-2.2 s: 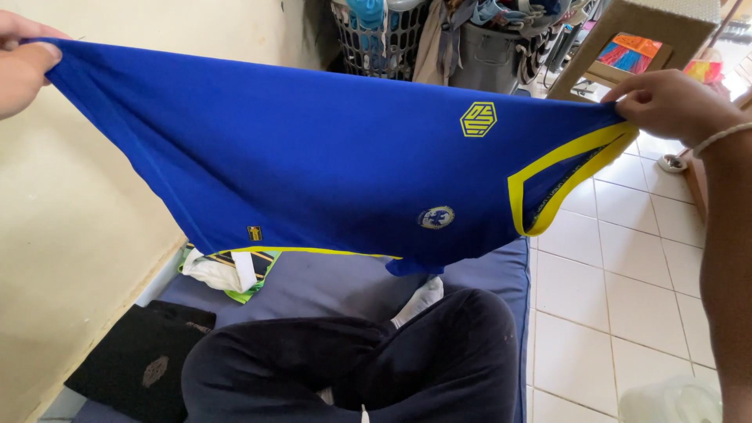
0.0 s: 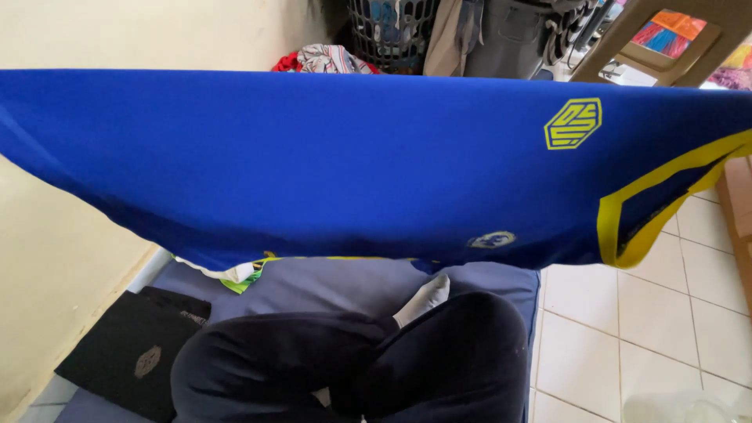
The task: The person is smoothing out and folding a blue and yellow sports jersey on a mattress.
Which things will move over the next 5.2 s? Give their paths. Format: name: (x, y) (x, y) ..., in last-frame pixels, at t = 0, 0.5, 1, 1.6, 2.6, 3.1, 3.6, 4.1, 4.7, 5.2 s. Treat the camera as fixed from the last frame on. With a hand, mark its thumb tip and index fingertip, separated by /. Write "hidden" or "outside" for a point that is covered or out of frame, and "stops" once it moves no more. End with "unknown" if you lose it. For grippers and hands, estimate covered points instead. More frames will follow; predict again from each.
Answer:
blue and yellow sports jersey: (364, 170) (372, 97) (396, 128) (411, 201) (411, 213) (412, 212) (408, 206) (396, 199) (389, 201) (389, 201)
right hand: (687, 86)/(674, 113) (649, 52)/(643, 52) (607, 155)/(604, 158) (549, 269)/(547, 265) (548, 277)/(547, 269) (534, 270)/(538, 273) (509, 243)/(516, 234) (311, 223)/(307, 212) (304, 220)/(305, 219) (301, 221)/(302, 210)

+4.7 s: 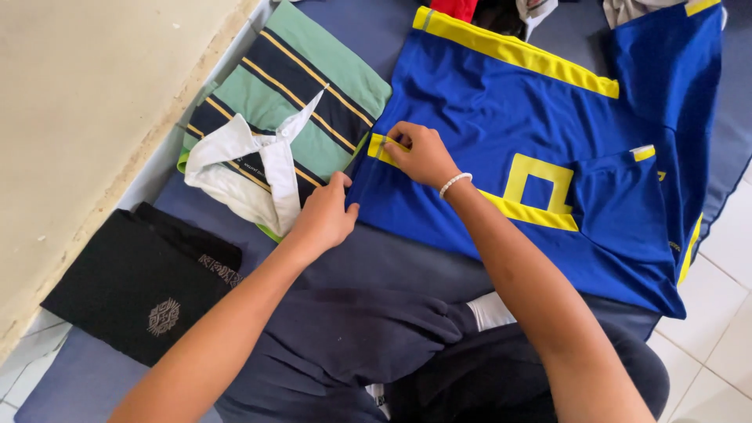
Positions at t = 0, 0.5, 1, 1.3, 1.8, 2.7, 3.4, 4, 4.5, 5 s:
blue and yellow sports jersey: (541, 165) (540, 164) (546, 168) (541, 167) (551, 168) (558, 172) (551, 173) (556, 173) (555, 174) (562, 175)
left hand: (355, 208)/(346, 188) (355, 204)/(341, 190) (353, 201)/(336, 202) (350, 209)/(332, 208) (353, 209)/(334, 205) (386, 170)/(389, 148) (359, 180)/(338, 195) (367, 174)/(345, 191) (358, 177)/(335, 201) (361, 181)/(340, 190)
right hand: (387, 147)/(387, 143) (384, 151)/(389, 132) (617, 177)/(614, 152) (619, 179)/(625, 160) (654, 176)/(669, 151) (703, 170)/(729, 149) (686, 269)/(699, 293) (666, 238)/(675, 239) (683, 228)/(687, 245) (702, 227)/(703, 235)

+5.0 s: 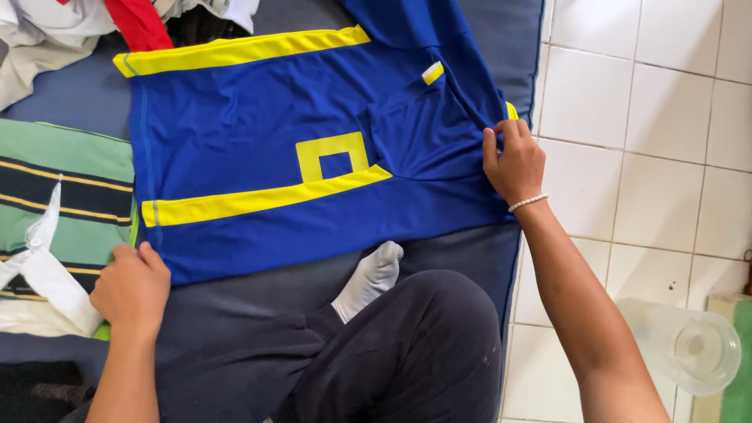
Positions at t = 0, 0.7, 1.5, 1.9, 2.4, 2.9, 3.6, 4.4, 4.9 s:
blue and yellow sports jersey: (329, 148) (321, 139) (319, 139) (319, 137) (320, 141) (320, 140) (318, 145) (312, 142) (310, 139)
left hand: (144, 247)/(132, 265) (371, 112)/(361, 108) (362, 114)/(359, 105) (402, 186)/(408, 172) (400, 226)/(399, 212) (377, 176)/(370, 168) (283, 205)/(269, 177) (206, 194)/(172, 164) (147, 67)/(134, 40)
right hand: (489, 131)/(497, 136) (424, 72)/(429, 68) (417, 59)/(407, 45) (485, 122)/(478, 113) (465, 193)/(467, 187) (455, 138)/(457, 133) (413, 185)/(422, 143) (413, 178)/(423, 139) outside

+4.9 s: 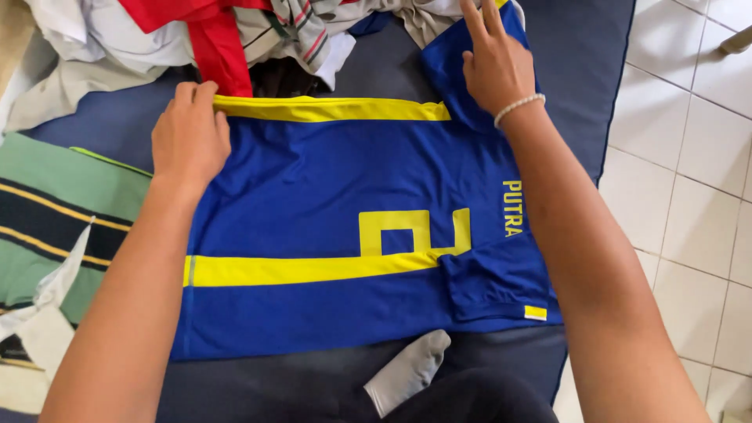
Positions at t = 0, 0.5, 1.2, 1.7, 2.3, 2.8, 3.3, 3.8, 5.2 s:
blue and yellow sports jersey: (382, 217) (382, 221) (386, 278) (390, 282) (395, 290) (393, 279) (396, 278) (392, 277) (400, 277)
left hand: (220, 116)/(213, 87) (184, 93)/(189, 90) (190, 245)/(199, 235) (190, 278)/(194, 271) (206, 307)/(202, 290) (205, 212)/(210, 202) (183, 206)/(184, 201) (180, 197)/(179, 189) (235, 295)/(237, 285)

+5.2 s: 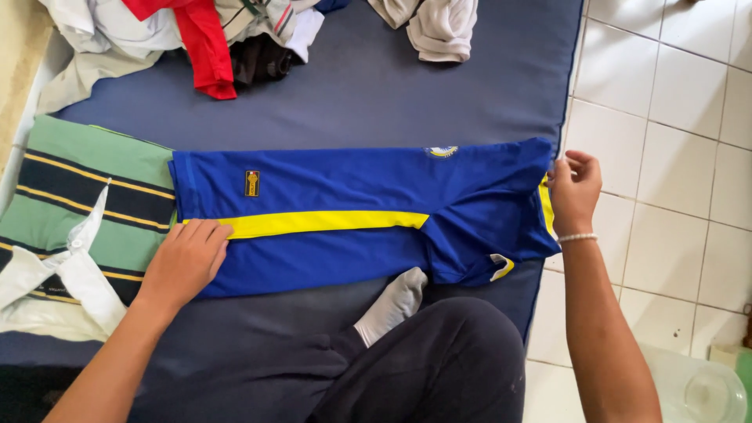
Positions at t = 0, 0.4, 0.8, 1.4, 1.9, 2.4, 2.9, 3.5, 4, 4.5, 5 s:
blue and yellow sports jersey: (370, 220) (358, 219) (363, 221) (367, 229) (375, 234) (369, 221) (363, 221) (360, 222) (366, 220) stops
left hand: (226, 241)/(227, 231) (357, 273)/(361, 256) (429, 294)/(433, 277) (427, 279)/(427, 275) (421, 264)/(432, 260) (444, 154)/(435, 145) (437, 205)/(431, 168) (419, 214)/(411, 215) (370, 245)/(370, 231) (220, 239)/(214, 233) (211, 248)/(204, 246)
right hand: (557, 163)/(563, 157) (487, 288)/(494, 264) (496, 296)/(498, 285) (494, 297)/(486, 287) (511, 278)/(507, 271) (521, 160)/(521, 154) (499, 186)/(516, 158) (515, 221)/(516, 223) (490, 231)/(507, 205) (477, 223)/(475, 217) (478, 223)/(474, 219)

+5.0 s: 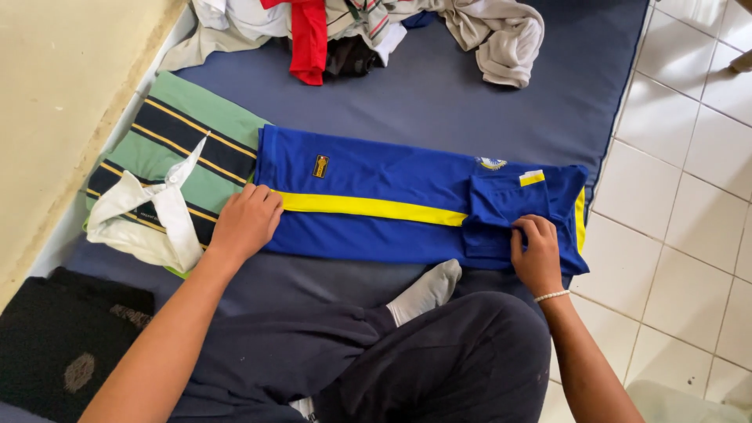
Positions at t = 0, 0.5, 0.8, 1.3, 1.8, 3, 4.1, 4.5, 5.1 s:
blue and yellow sports jersey: (421, 209) (419, 207) (420, 207) (415, 208) (417, 208) (440, 204) (420, 202) (394, 201) (434, 207)
left hand: (278, 209)/(274, 206) (269, 197)/(245, 202) (265, 196)/(256, 202) (265, 188)/(253, 194) (277, 189)/(270, 163) (327, 204)/(324, 162) (282, 182)/(274, 187) (271, 179)/(265, 173) (382, 224)/(367, 188)
right hand: (517, 231)/(515, 226) (494, 230)/(503, 222) (378, 232)/(382, 212) (320, 228)/(320, 204) (326, 216)/(327, 197) (344, 201)/(351, 196) (327, 217)/(335, 187) (323, 210)/(320, 188) (366, 181)/(361, 179)

